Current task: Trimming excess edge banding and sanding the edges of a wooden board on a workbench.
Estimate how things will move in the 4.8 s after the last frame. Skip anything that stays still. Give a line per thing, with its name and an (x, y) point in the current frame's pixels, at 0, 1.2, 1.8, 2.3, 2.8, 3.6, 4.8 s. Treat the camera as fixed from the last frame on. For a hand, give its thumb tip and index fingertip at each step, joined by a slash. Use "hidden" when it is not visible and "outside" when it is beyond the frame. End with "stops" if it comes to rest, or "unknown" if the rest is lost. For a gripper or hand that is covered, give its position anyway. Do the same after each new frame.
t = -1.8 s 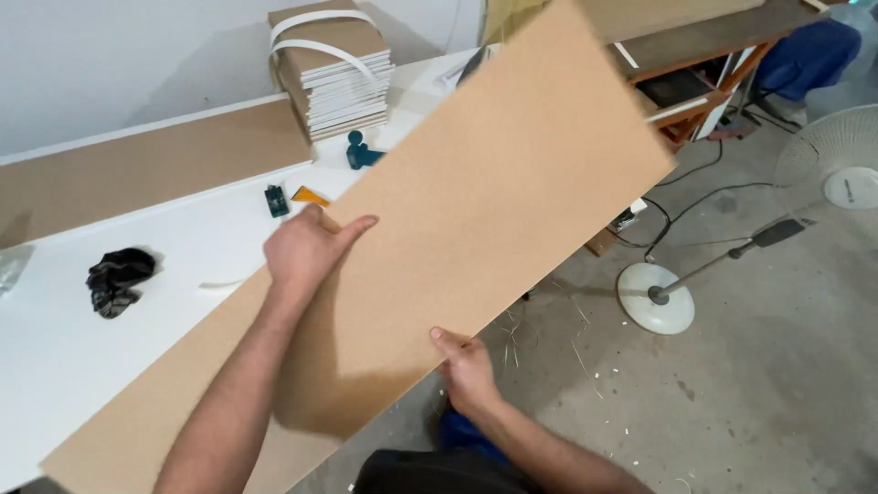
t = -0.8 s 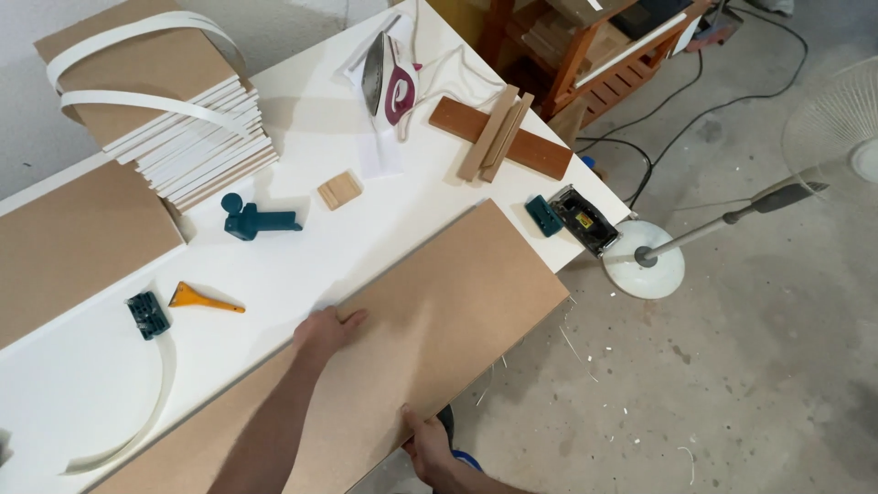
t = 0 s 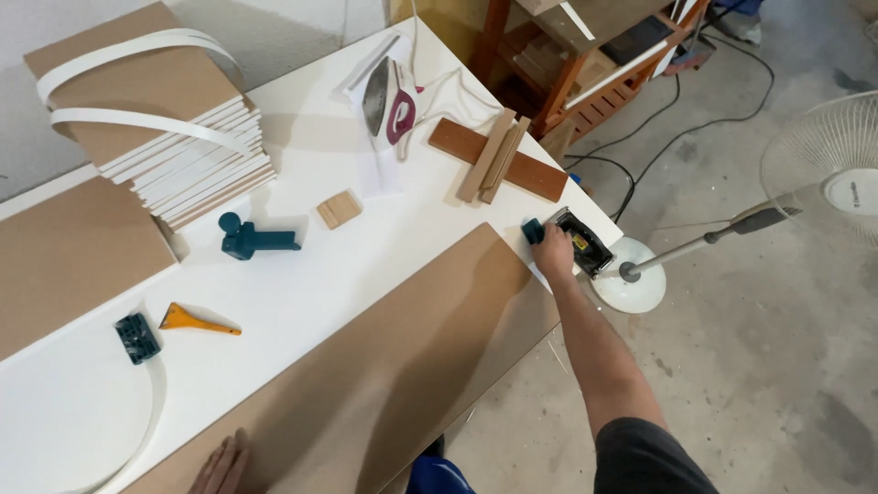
teal rectangular edge trimmer: (535, 233) outside outside outside outside outside (539, 340)
left hand: (264, 490)/(248, 447) outside outside outside outside outside (424, 357)/(421, 323)
right hand: (541, 245)/(544, 228) outside outside outside outside outside/(382, 483) (544, 335)/(544, 333)

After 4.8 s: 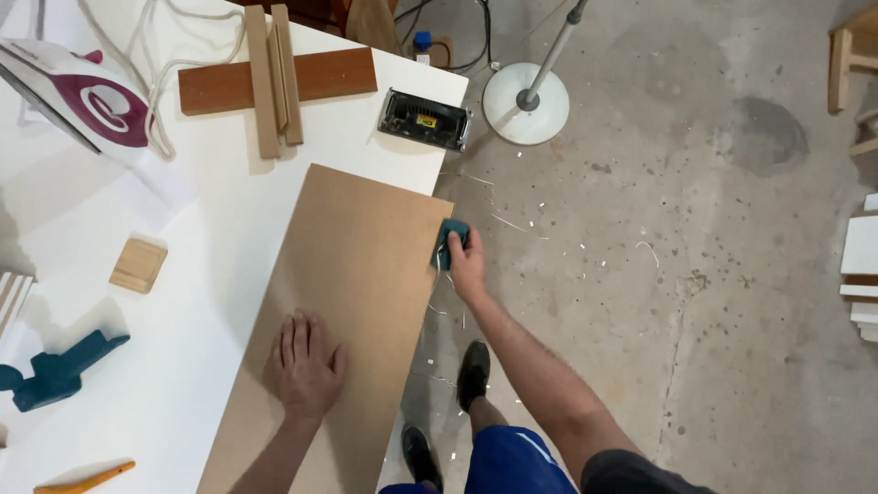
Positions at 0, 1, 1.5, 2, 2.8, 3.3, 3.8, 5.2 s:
teal rectangular edge trimmer: (450, 244) (529, 472) outside outside outside outside outside (438, 311)
left hand: (340, 345)/(312, 317) (338, 386)/(316, 358) outside outside outside outside outside (346, 331)/(322, 301)
right hand: (454, 234)/(455, 231) (534, 467)/(540, 437) outside outside outside outside outside/(385, 485) (437, 299)/(445, 291)

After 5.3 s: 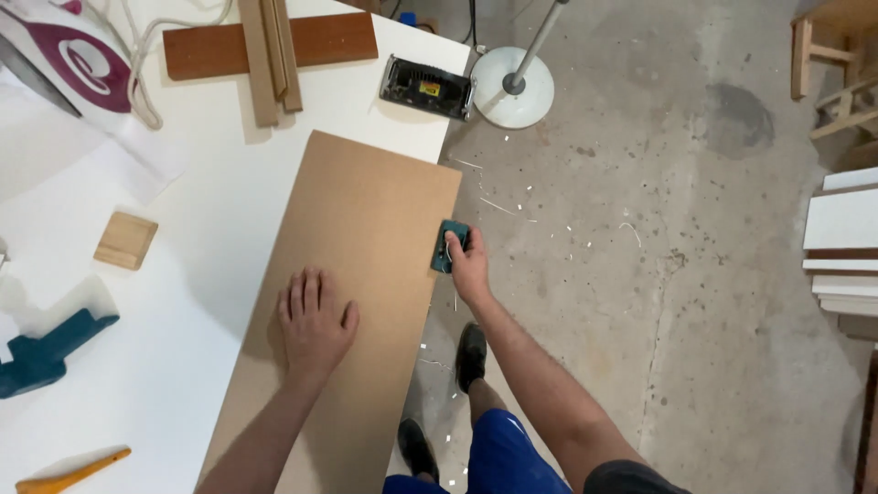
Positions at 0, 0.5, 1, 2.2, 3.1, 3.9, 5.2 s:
teal rectangular edge trimmer: (450, 247) (496, 133) (481, 253) (473, 165) (460, 212) (543, 212) (535, 340)
left hand: (350, 306)/(325, 273) (350, 300)/(321, 268) (350, 286)/(324, 265) (380, 226)/(340, 201) (379, 223)/(343, 198) (380, 226)/(348, 207) (518, 349)/(520, 323)
right hand: (449, 234)/(458, 230) (499, 125)/(504, 126) (476, 243)/(478, 236) (470, 157)/(477, 157) (457, 207)/(465, 197) (547, 217)/(555, 186) (529, 319)/(529, 300)

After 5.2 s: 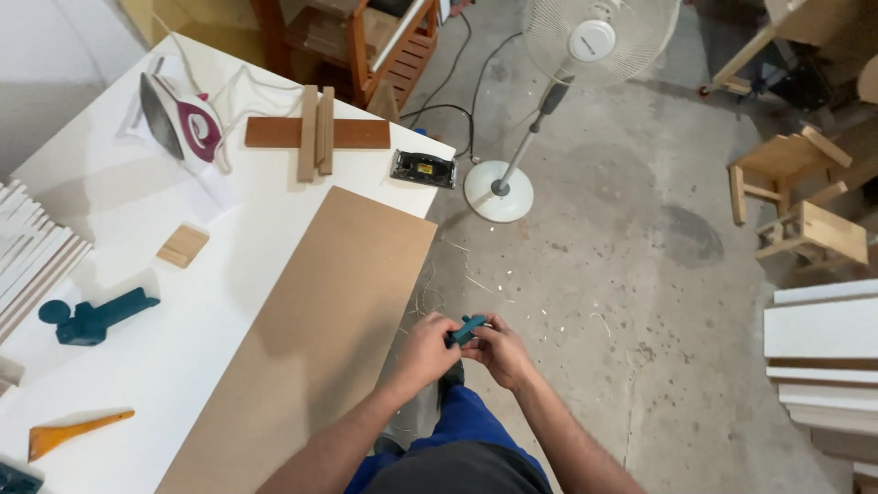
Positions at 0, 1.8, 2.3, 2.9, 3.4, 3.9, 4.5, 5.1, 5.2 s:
teal rectangular edge trimmer: (466, 331) (361, 181) (361, 181) hidden hidden hidden hidden hidden hidden
black hand sander: (424, 167) (480, 271) (523, 493) outside outside outside outside outside outside
right hand: (471, 331)/(473, 319) (526, 270)/(512, 274) (546, 464)/(531, 472) outside outside outside outside outside outside

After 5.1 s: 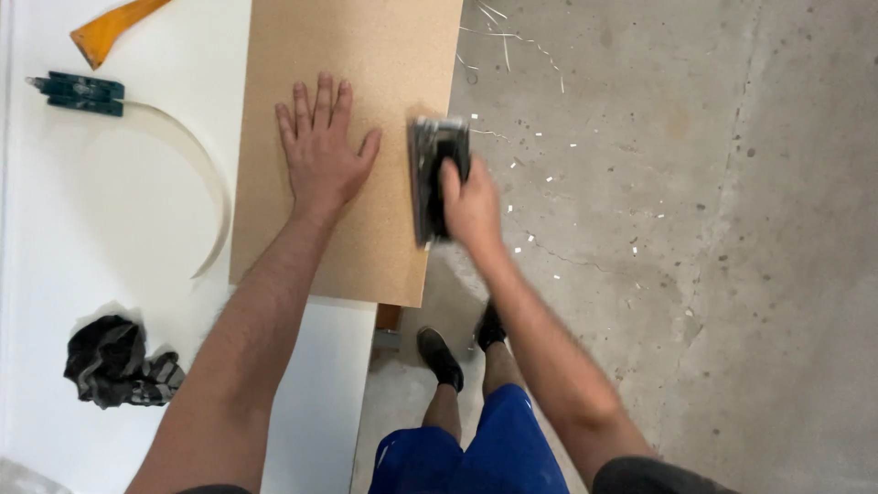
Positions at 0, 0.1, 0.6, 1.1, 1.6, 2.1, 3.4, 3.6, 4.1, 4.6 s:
black hand sander: (440, 180) (424, 287) (434, 274) (445, 201) (443, 205) (450, 158) outside outside outside outside
left hand: (377, 131)/(345, 81) (375, 128)/(345, 80) (376, 132)/(346, 83) (381, 145)/(352, 83) (381, 150)/(352, 82) (383, 148)/(351, 86) outside outside outside outside
right hand: (450, 165)/(454, 167) (432, 282)/(436, 275) (445, 268)/(444, 282) (448, 207)/(449, 223) (447, 216)/(446, 213) (451, 175)/(455, 173) outside (482, 13)/(476, 29) outside outside

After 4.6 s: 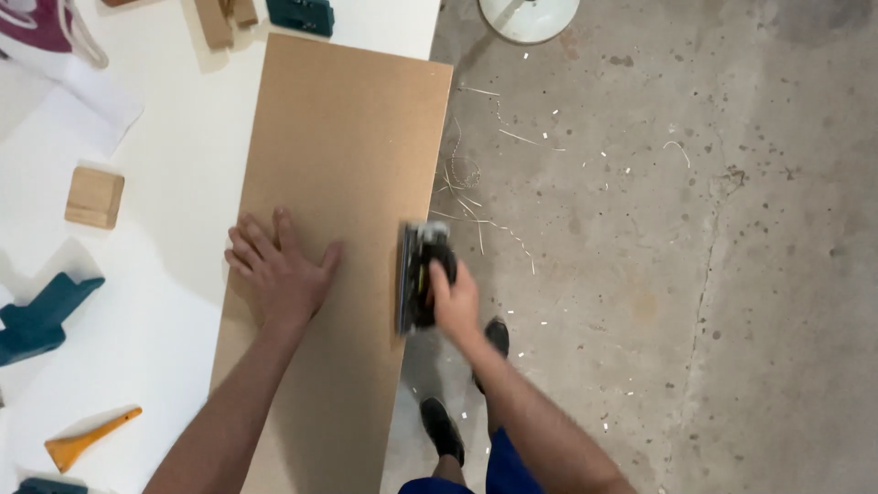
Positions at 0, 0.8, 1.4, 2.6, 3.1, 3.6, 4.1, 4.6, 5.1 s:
black hand sander: (425, 276) (449, 149) (437, 211) outside stops
orange scraper: (86, 438) (86, 438) (86, 438) (86, 438) (86, 438) (112, 417) (265, 221) outside outside
left hand: (338, 245)/(280, 212) (340, 254)/(279, 216) (345, 250)/(284, 217) (324, 382)/(313, 379) outside (146, 390)/(145, 380) (436, 189)/(430, 198) (408, 265)/(367, 289) (408, 268)/(365, 292)
right hand: (435, 265)/(438, 276) (458, 131)/(464, 142) (435, 194)/(448, 207) outside unknown

